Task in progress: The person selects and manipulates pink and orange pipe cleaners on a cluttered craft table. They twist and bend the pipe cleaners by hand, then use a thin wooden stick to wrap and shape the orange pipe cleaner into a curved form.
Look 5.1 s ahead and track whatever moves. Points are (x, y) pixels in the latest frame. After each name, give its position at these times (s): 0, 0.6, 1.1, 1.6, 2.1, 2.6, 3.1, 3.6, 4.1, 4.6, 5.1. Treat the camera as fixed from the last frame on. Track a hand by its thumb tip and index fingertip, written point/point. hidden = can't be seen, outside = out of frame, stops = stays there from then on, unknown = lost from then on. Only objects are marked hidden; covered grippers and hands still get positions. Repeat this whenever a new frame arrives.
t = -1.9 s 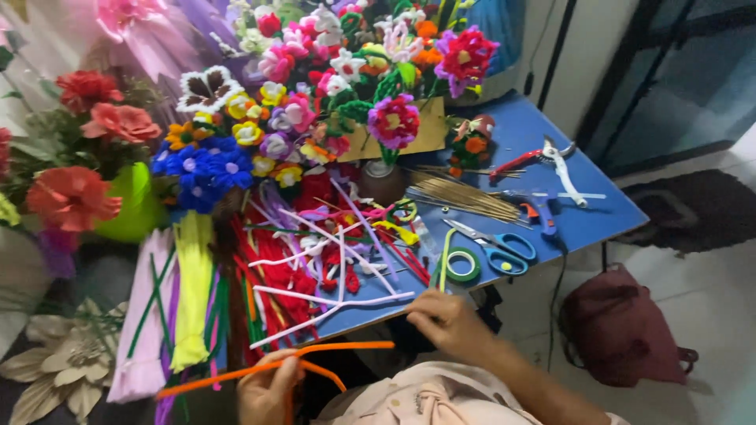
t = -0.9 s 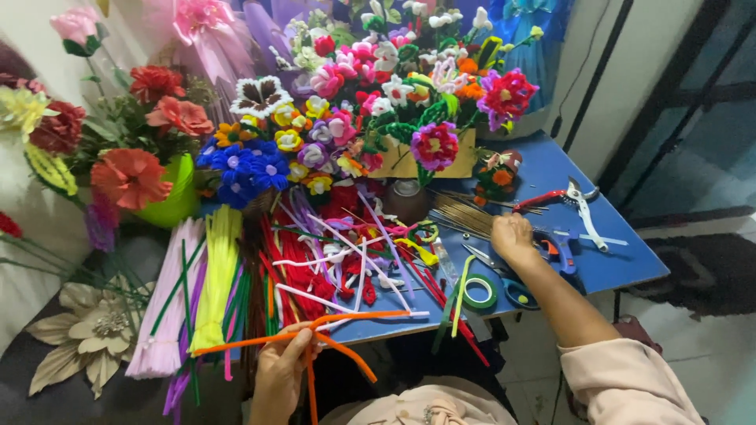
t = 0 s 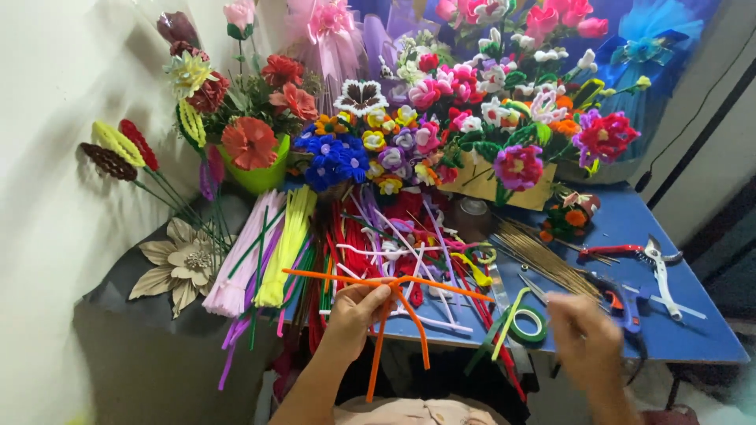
twisted orange pipe cleaners: (390, 283) (397, 289) (396, 290) (411, 324) (411, 327) (413, 336) (415, 327) (408, 328) (413, 316) (408, 313) (422, 340)
thin wooden stick: hidden hidden hidden (466, 363) (462, 348) (468, 378) (478, 370) (470, 391) (478, 386) (487, 382) (496, 377)
left hand: (388, 288)/(397, 285) (398, 294)/(409, 297) (398, 291)/(406, 298) (417, 323)/(422, 324) (412, 323)/(415, 320) (415, 333)/(424, 335) (417, 322)/(422, 325) (413, 324)/(419, 325) (410, 310)/(415, 314) (408, 308)/(412, 306) (423, 341)/(429, 335)
right hand: (550, 307)/(547, 297) (487, 341)/(482, 327) (494, 331)/(478, 327) (425, 322)/(417, 322) (417, 328)/(415, 325) (424, 334)/(428, 343) (429, 329)/(418, 352) (421, 345)/(420, 363) (432, 345)/(431, 343) (423, 347)/(422, 330) (443, 346)/(434, 365)

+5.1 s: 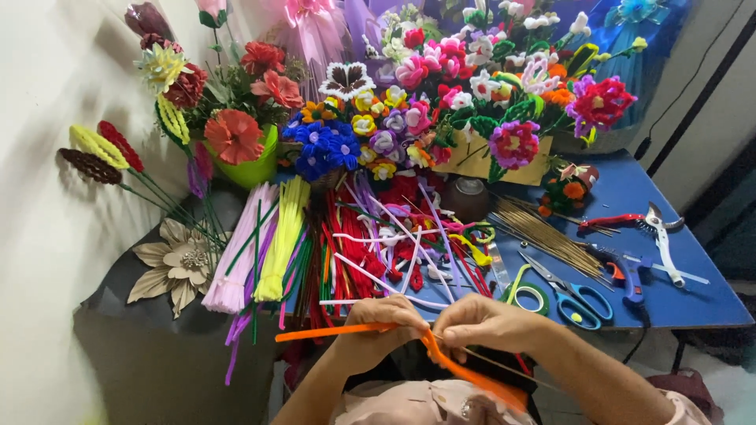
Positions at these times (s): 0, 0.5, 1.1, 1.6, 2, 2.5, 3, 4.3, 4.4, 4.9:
twisted orange pipe cleaners: (419, 331) (419, 344) (415, 321) (409, 302) (422, 326) (420, 325) (416, 318) (407, 294) (407, 295) (416, 320)
thin wooden stick: (496, 364) (492, 387) (475, 357) (482, 365) (488, 371) (491, 370) (494, 361) (496, 328) (493, 331) (513, 362)
left hand: (420, 332)/(426, 326) (420, 348)/(427, 345) (420, 324)/(425, 319) (410, 298)/(416, 298) (426, 328)/(431, 329) (426, 321)/(431, 321) (419, 313)/(424, 316) (413, 296)/(416, 296) (414, 298)/(417, 298) (422, 325)/(429, 321)
right hand: (441, 335)/(433, 354) (439, 365)/(428, 387) (433, 315)/(436, 319) (425, 330)/(426, 319) (446, 327)/(433, 348) (435, 345)/(432, 360) (438, 317)/(446, 322) (423, 323)/(426, 313) (424, 330)/(425, 321) (445, 331)/(435, 352)

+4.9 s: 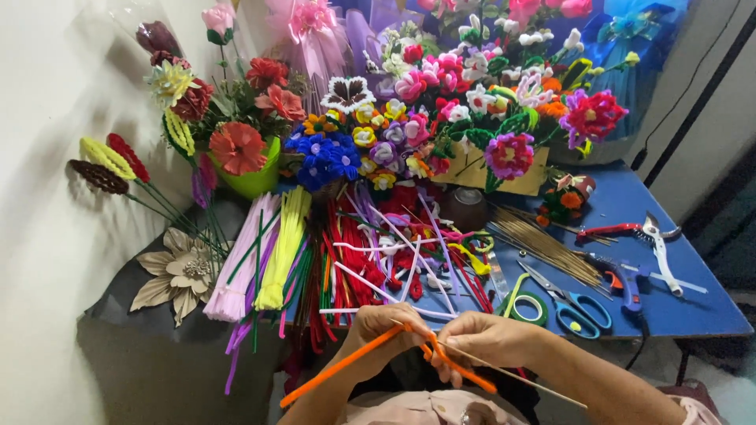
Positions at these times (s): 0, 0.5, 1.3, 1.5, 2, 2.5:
twisted orange pipe cleaners: (416, 332) (416, 332) (399, 297) (400, 311) (412, 320) (414, 331)
thin wooden stick: (513, 374) (484, 388) (488, 370) (489, 365) (492, 382) (492, 391)
left hand: (422, 336)/(429, 332) (424, 339)/(430, 340) (405, 296)/(412, 301) (406, 314)/(412, 316) (422, 330)/(426, 333) (420, 335)/(425, 335)
right hand: (445, 343)/(436, 364) (431, 350)/(435, 362) (425, 330)/(422, 312) (448, 320)/(439, 326) (431, 354)/(432, 366) (447, 356)/(427, 371)

